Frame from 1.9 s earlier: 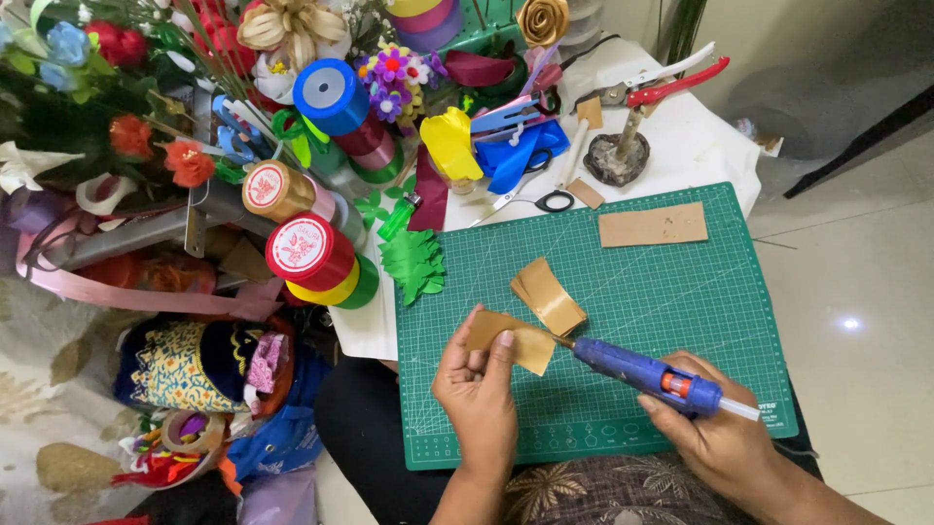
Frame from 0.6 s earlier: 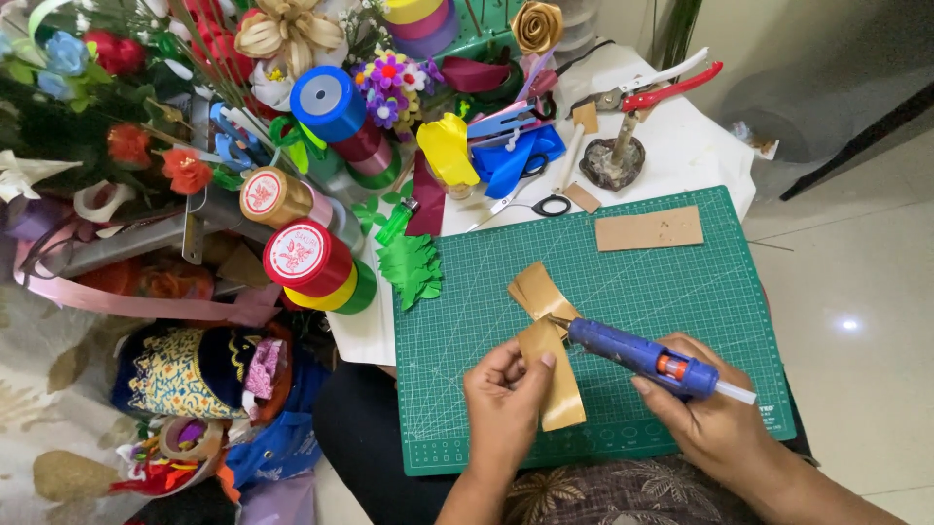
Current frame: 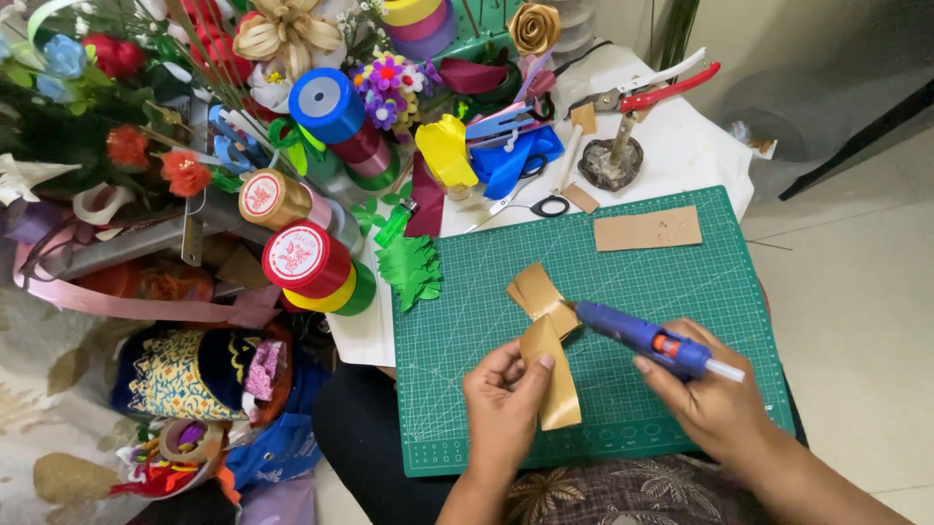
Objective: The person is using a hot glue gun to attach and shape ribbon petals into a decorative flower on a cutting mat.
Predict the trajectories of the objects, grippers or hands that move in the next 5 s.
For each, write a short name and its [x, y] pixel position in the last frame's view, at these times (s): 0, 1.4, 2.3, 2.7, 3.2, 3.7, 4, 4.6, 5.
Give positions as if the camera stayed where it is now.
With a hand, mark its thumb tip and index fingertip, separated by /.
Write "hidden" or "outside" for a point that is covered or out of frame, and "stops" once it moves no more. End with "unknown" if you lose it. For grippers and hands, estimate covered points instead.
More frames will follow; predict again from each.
blue hot glue gun: [648, 338] [642, 271] stops
gold ribbon piece: [550, 375] [594, 408] [558, 347] [549, 344] [549, 344] [559, 351] stops
left hand: [547, 358]/[544, 333] [591, 425]/[596, 372] [557, 351]/[561, 357] [555, 353]/[570, 351] [552, 353]/[568, 342] [574, 364]/[557, 333] [573, 369]/[552, 329] [566, 370]/[513, 313] [566, 375]/[513, 310]
right hand: [642, 362]/[654, 360] [599, 380]/[579, 374] [602, 379]/[596, 366] [583, 356]/[585, 350] [575, 354]/[584, 348] [573, 358]/[583, 336] [578, 359]/[574, 343] [574, 362]/[575, 358] [586, 350]/[574, 336]

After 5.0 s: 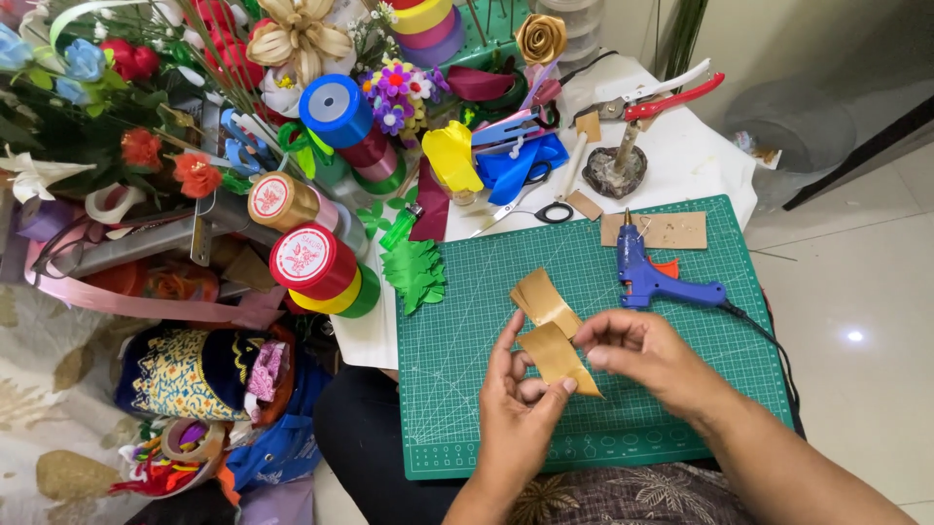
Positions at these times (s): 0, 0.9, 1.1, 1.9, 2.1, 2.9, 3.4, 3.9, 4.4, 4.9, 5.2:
blue hot glue gun: [645, 279] [645, 279] [645, 279] [645, 279] [645, 279] [645, 279] [645, 279] [645, 279] [642, 277] [659, 379] [641, 380]
gold ribbon piece: [558, 360] [566, 380] [563, 386] [560, 388] [556, 388] [552, 366] [562, 364] [558, 352] [546, 343] [522, 334] [521, 337]
left hand: [568, 380]/[516, 315] [556, 369]/[531, 318] [554, 371]/[529, 320] [554, 376]/[529, 321] [551, 374]/[527, 322] [533, 351]/[495, 312] [550, 360]/[508, 313] [558, 371]/[522, 322] [544, 363]/[504, 319] [527, 356]/[498, 321] [529, 358]/[520, 340]
right hand: [588, 356]/[576, 342] [591, 359]/[566, 346] [592, 373]/[564, 358] [583, 381]/[567, 359] [580, 379]/[562, 363] [584, 365]/[571, 348] [568, 362]/[553, 352] [596, 350]/[582, 324] [675, 304]/[662, 257] [657, 407]/[643, 377] [640, 404]/[631, 381]

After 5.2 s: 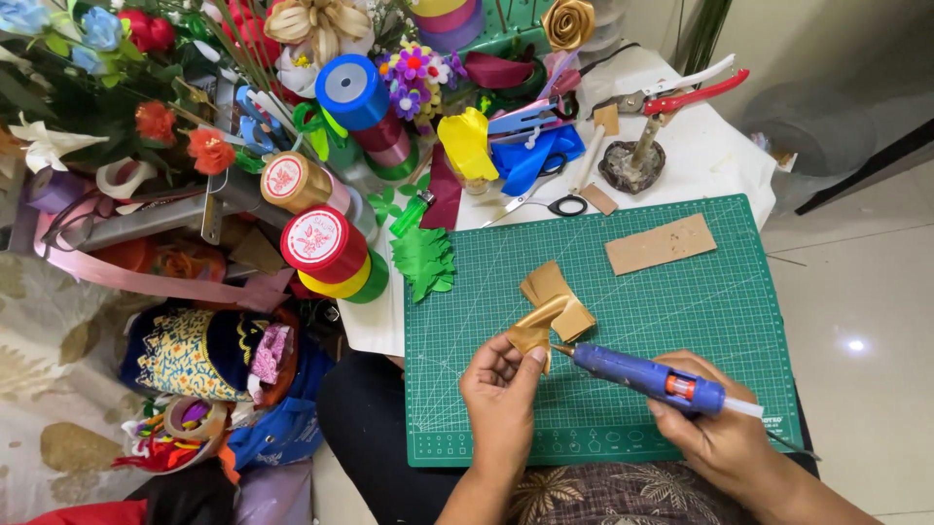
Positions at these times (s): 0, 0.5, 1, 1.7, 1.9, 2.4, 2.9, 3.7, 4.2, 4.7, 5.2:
blue hot glue gun: [654, 378] [650, 375] [648, 373] [656, 364] [656, 364] [654, 362] [682, 271] [698, 264] stops
gold ribbon piece: [533, 330] [537, 331] [538, 329] [541, 333] [541, 333] [541, 332] [533, 327] [540, 324] [555, 331] stops
left hand: [540, 351]/[531, 332] [544, 353]/[538, 341] [544, 352]/[537, 339] [546, 355]/[539, 340] [547, 355]/[540, 340] [547, 355]/[540, 340] [540, 350]/[533, 334] [547, 346]/[534, 327] [560, 355]/[552, 337] [554, 352]/[550, 343] [554, 352]/[543, 334]
right hand: [651, 402]/[642, 379] [648, 400]/[646, 379] [646, 398]/[646, 380] [652, 389]/[651, 372] [652, 389]/[653, 372] [650, 386]/[652, 374] [678, 290]/[689, 273] [626, 372]/[628, 364] [578, 375]/[568, 364] [570, 364]/[568, 358] [569, 356]/[574, 355]

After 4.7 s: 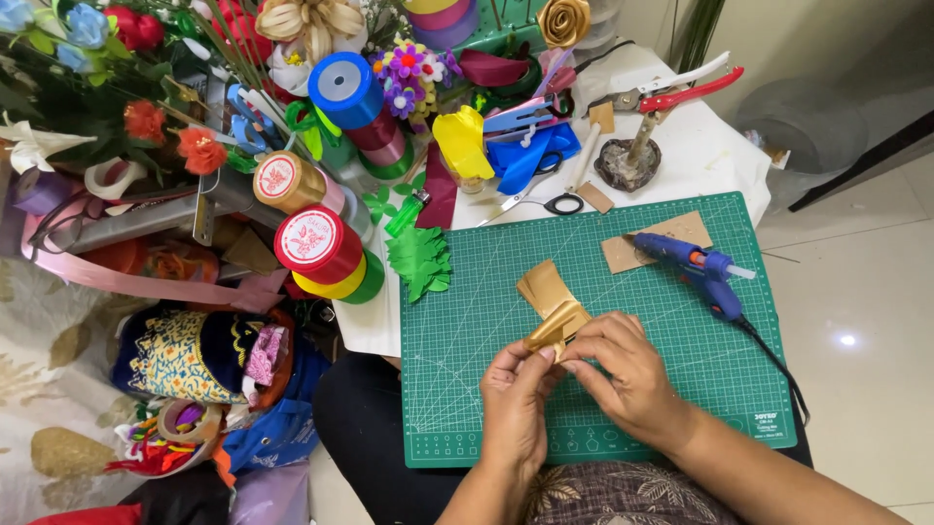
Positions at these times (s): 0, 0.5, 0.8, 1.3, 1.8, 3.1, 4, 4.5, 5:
gold ribbon piece: [556, 331] [552, 331] [554, 332] [553, 335] [562, 339] [560, 339] [568, 342] stops
left hand: [550, 350]/[546, 341] [550, 350]/[539, 332] [555, 355]/[541, 330] [550, 354]/[518, 316] [554, 357]/[501, 315] [552, 357]/[505, 313] [567, 361]/[525, 317] stops
right hand: [567, 362]/[564, 356] [565, 354]/[571, 353] [566, 353]/[574, 353] [570, 356]/[570, 352] [565, 359]/[565, 352] [579, 345]/[573, 304] [590, 335]/[590, 324] stops

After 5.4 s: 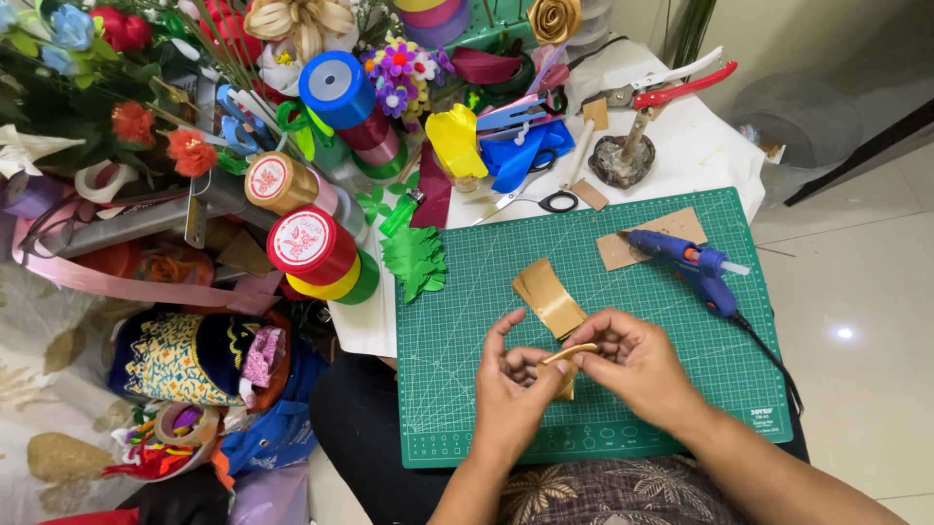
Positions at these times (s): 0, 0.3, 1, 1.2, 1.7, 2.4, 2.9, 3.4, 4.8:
gold ribbon piece: [565, 366] [560, 368] [557, 365] [561, 367] [568, 377] [564, 379] [567, 376] stops
left hand: [564, 362]/[524, 312] [555, 361]/[521, 314] [549, 355]/[514, 313] [558, 357]/[524, 314] [564, 365]/[541, 324] [555, 362]/[527, 317] [559, 362]/[528, 317] [575, 370]/[544, 322] [563, 361]/[562, 348]
right hand: [574, 358]/[573, 345] [579, 358]/[573, 336] [573, 355]/[565, 309] [572, 347]/[567, 333] [571, 353]/[567, 346] [579, 366]/[570, 357] stops

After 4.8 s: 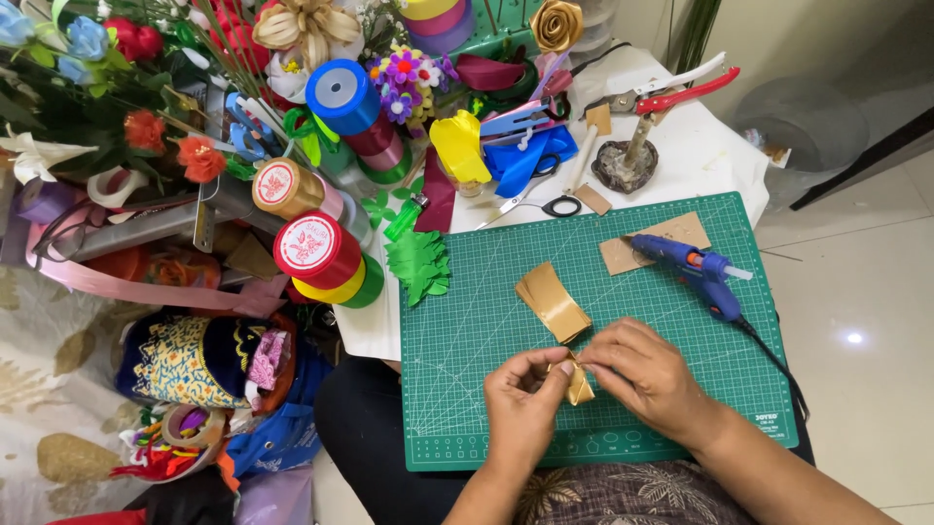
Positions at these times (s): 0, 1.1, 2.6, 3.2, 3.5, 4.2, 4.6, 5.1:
gold ribbon piece: [578, 381] [563, 376] [565, 373] [563, 382] [564, 391] [555, 357] stops
left hand: [569, 364]/[568, 351] [552, 357]/[550, 352] [562, 358]/[541, 331] [567, 366]/[525, 311] [575, 374]/[536, 315] [572, 362]/[526, 316] [574, 367]/[536, 324] [567, 370]/[530, 317]
right hand: [584, 370]/[577, 357] [594, 365]/[563, 356] [572, 364]/[575, 371] [598, 340]/[622, 373] [577, 376]/[573, 378] [580, 356]/[580, 354] [577, 364]/[575, 354] [570, 370]/[563, 363]

